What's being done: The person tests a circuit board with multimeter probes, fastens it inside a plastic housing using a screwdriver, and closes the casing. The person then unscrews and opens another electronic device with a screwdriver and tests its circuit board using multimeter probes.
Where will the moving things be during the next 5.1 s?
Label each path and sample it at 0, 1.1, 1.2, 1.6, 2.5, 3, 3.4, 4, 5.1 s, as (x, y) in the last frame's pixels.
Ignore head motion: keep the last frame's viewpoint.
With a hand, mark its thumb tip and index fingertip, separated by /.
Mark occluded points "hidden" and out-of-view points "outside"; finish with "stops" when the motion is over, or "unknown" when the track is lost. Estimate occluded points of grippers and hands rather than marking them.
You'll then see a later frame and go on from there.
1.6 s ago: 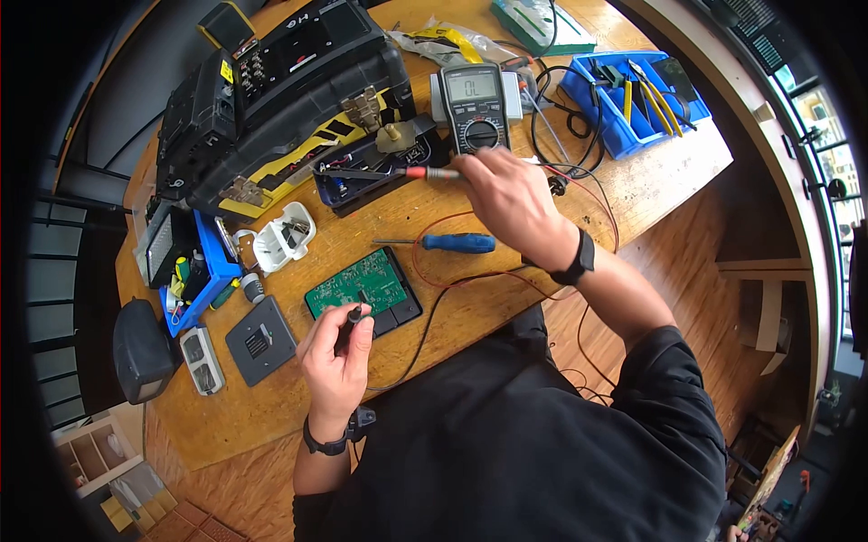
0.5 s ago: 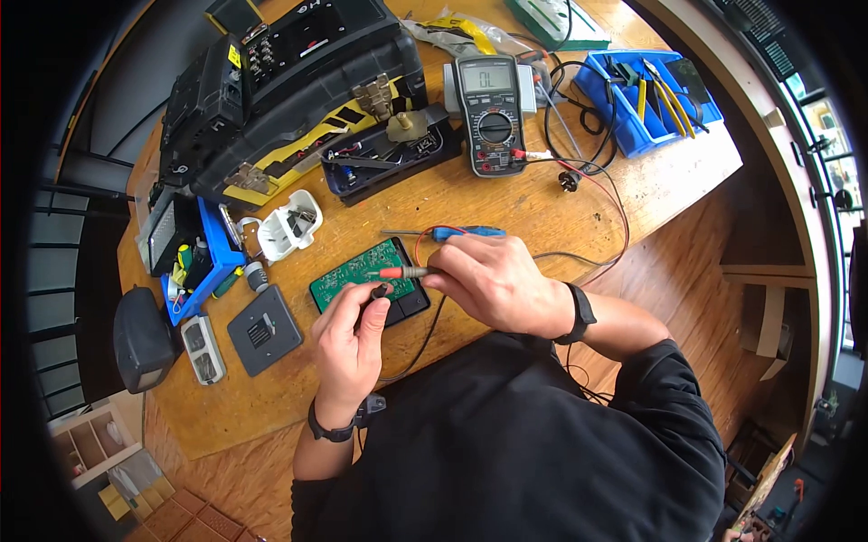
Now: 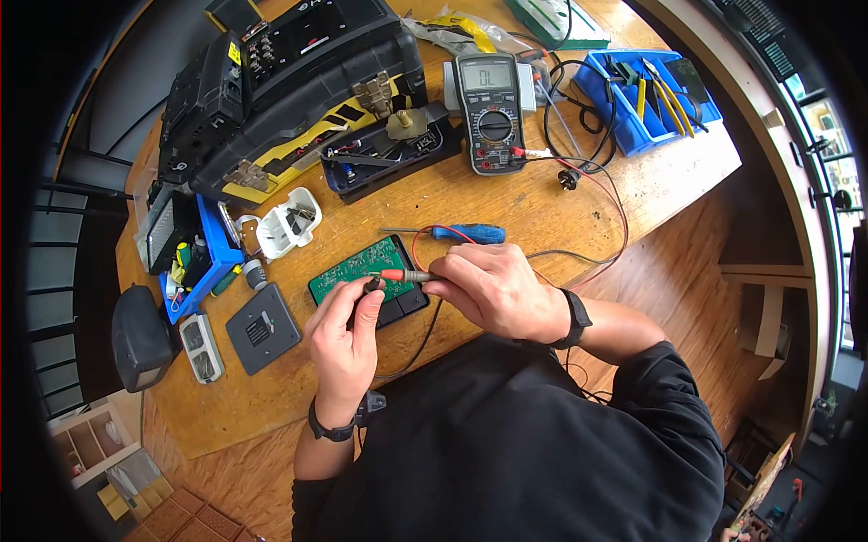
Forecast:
red and grey multimeter probe: (423, 276) (491, 134) (492, 136) (494, 132) (442, 292) (432, 289) (433, 292) (527, 118) (505, 108)
left hand: (379, 291)/(371, 284) (380, 301)/(371, 293) (380, 301)/(372, 294) (380, 302)/(371, 295) (388, 284)/(383, 274) (386, 298)/(379, 285) (385, 303)/(379, 291) (383, 310)/(379, 292) (381, 311)/(376, 295)
right hand: (428, 293)/(439, 278) (493, 142)/(510, 137) (492, 141)/(509, 133) (497, 141)/(512, 135) (441, 304)/(467, 289) (434, 307)/(458, 293) (441, 307)/(441, 287) (512, 147)/(509, 131) (495, 133)/(496, 123)

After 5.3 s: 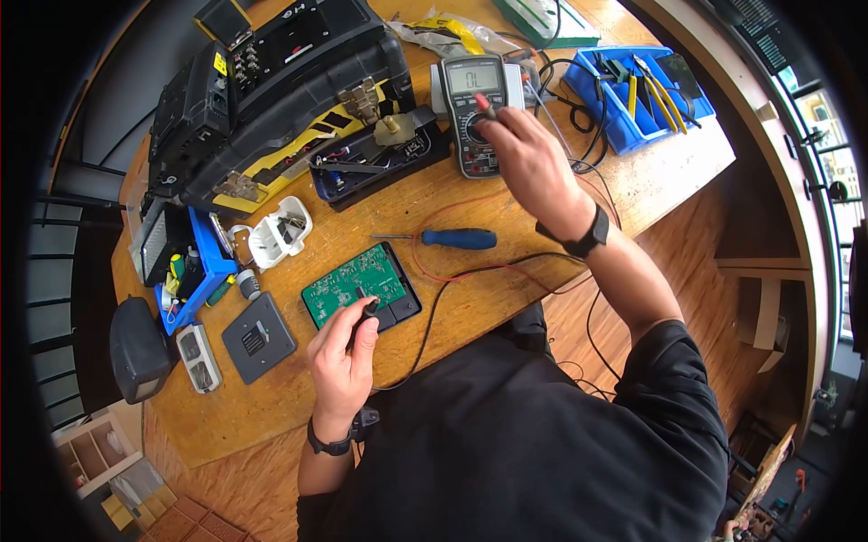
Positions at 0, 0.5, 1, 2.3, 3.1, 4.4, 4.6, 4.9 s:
red and grey multimeter probe: (490, 114) (434, 271) (429, 276) (492, 130) (430, 266) (428, 284) (428, 286) (423, 298)
black multimeter probe: (364, 316) (379, 297) (373, 302) (364, 304) (380, 290) (377, 302) (377, 302) (366, 313)
left hand: (373, 320)/(368, 302) (383, 301)/(379, 280) (378, 304)/(374, 284) (370, 309)/(364, 293) (389, 291)/(382, 273) (380, 303)/(378, 284) (382, 304)/(381, 283) (393, 307)/(382, 284)
right hand: (494, 149)/(483, 135) (451, 297)/(427, 279) (446, 301)/(423, 283) (502, 136)/(478, 122) (418, 272)/(411, 252) (413, 294)/(410, 269) (414, 300)/(406, 273) (410, 315)/(394, 284)

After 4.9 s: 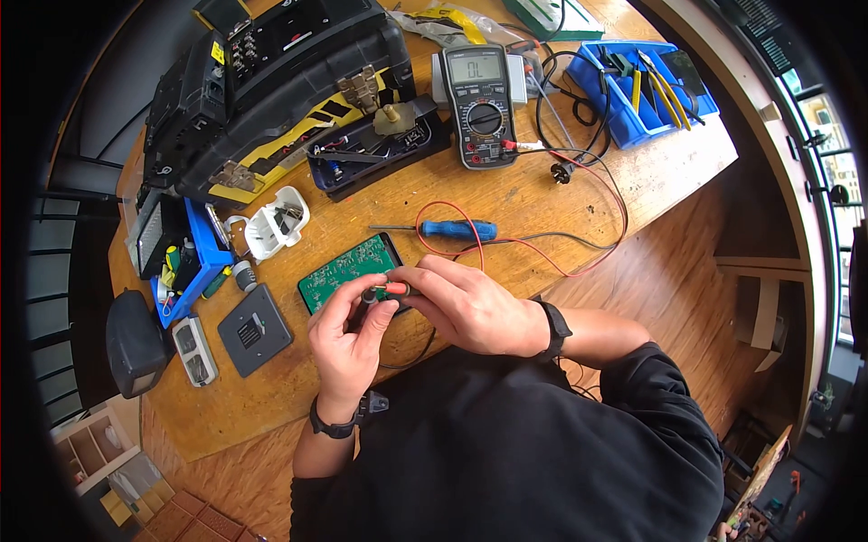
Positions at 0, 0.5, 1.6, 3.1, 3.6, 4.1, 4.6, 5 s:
red and grey multimeter probe: (422, 290) (413, 299) (393, 312) (422, 277) (429, 282) (428, 295) (769, 242) (812, 162)
black multimeter probe: (364, 305) (361, 305) (336, 312) (374, 291) (378, 291) (357, 283) (178, 430) (168, 459)
left hand: (391, 299)/(379, 275) (391, 302)/(382, 288) (369, 320)/(362, 305) (382, 291)/(375, 276) (385, 296)/(382, 274) (356, 294)/(351, 267) (194, 412)/(142, 403) (160, 450)/(138, 425)
right hand: (408, 307)/(392, 276) (405, 323)/(389, 282) (506, 148)/(509, 142) (412, 289)/(397, 265) (418, 292)/(403, 267) (421, 298)/(405, 267) unknown

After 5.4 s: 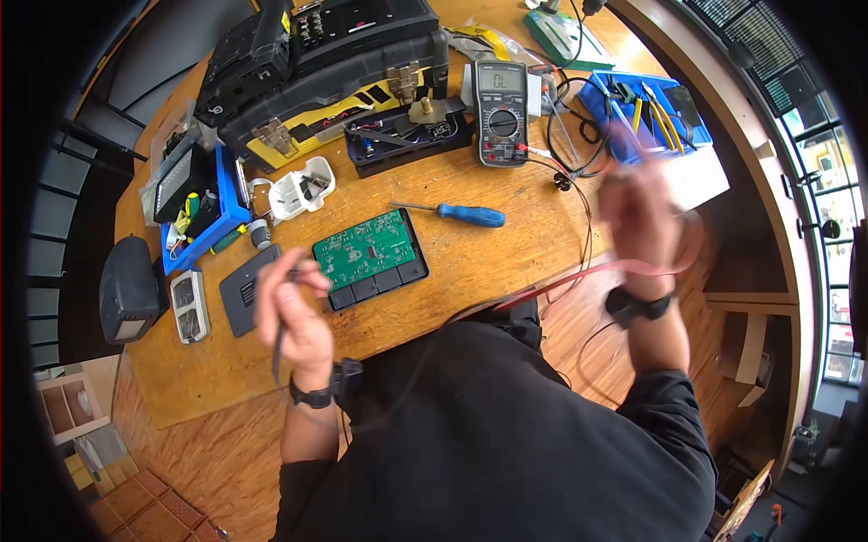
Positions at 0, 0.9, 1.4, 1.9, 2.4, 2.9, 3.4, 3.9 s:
red and grey multimeter probe: (635, 176) (463, 247) (458, 234) (463, 233) (524, 216) (518, 142) (529, 149) (516, 142)
black multimeter probe: (283, 318) (372, 282) (365, 278) (372, 272) (330, 266) (358, 280) stops
left hand: (280, 284)/(285, 250) (395, 267)/(386, 246) (388, 262)/(383, 246) (395, 255)/(388, 239) (337, 257)/(330, 240) (372, 269)/(361, 254) stops
right hand: (649, 170)/(619, 139) (431, 249)/(430, 240) (426, 231)/(430, 234) (428, 229)/(434, 228) (490, 189)/(487, 185) (507, 130)/(513, 120) (505, 126)/(512, 115) (512, 129)/(504, 118)

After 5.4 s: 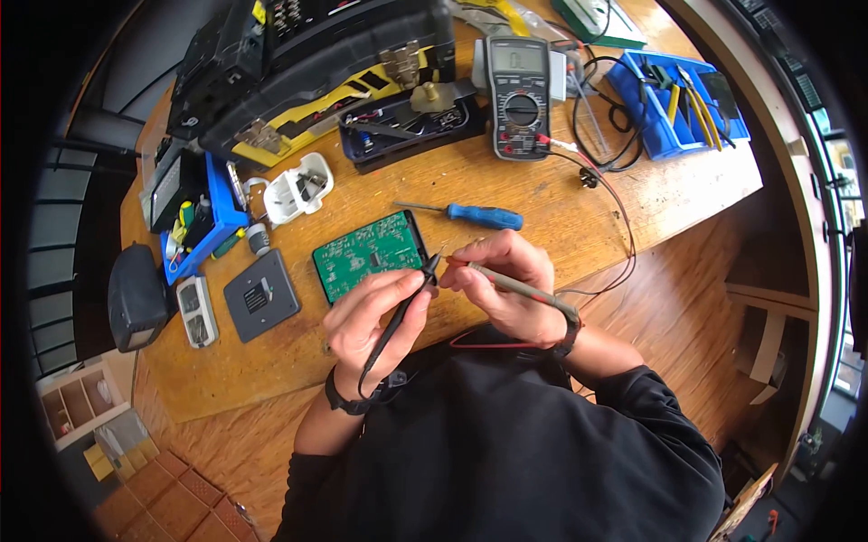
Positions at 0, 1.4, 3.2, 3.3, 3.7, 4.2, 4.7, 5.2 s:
red and grey multimeter probe: (502, 280) (505, 293) (539, 134) (539, 135) (538, 136) (564, 225) (533, 274) (522, 280)
black multimeter probe: (403, 308) (403, 309) (412, 333) (412, 333) (412, 334) (399, 314) (412, 304) (414, 307)
left hand: (422, 292)/(417, 274) (420, 293)/(415, 273) (435, 321)/(436, 310) (435, 321)/(436, 310) (436, 320)/(436, 309) (418, 313)/(409, 290) (429, 288)/(428, 263) (429, 295)/(427, 269)
right hand: (454, 275)/(456, 261) (448, 277)/(455, 258) (544, 135)/(529, 95) (544, 135)/(529, 95) (544, 135)/(529, 95) (509, 198)/(504, 157) (475, 265)/(477, 247) (467, 272)/(469, 254)

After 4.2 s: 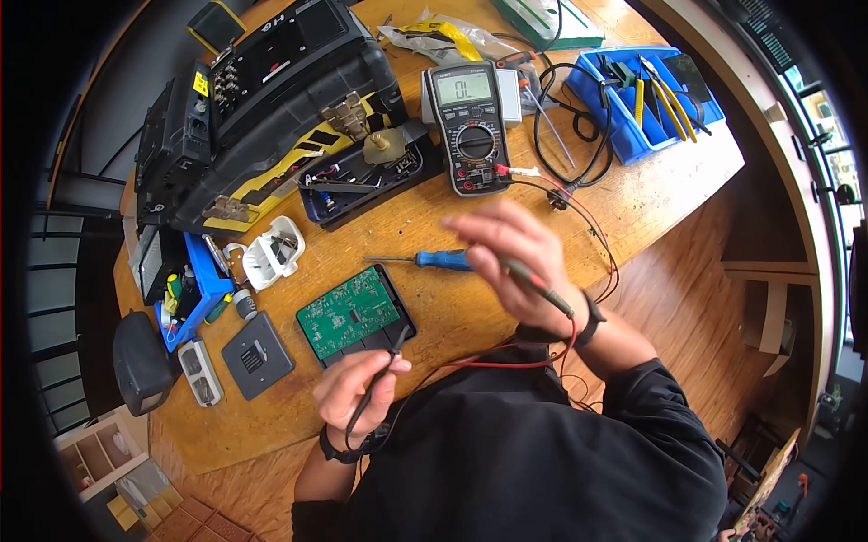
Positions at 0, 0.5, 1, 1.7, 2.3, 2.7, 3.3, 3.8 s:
red and grey multimeter probe: (523, 274) (498, 327) (488, 334) (521, 206) (488, 175) (486, 175) (486, 176) (487, 183)
left hand: (394, 373)/(383, 352) (401, 350)/(395, 328) (401, 357)/(393, 336) stops
right hand: (464, 253)/(451, 215) (440, 325)/(438, 310) (433, 333)/(431, 318) (508, 193)/(498, 158) (498, 163)/(477, 121) (500, 167)/(480, 118) (500, 167)/(479, 123) (493, 172)/(480, 131)

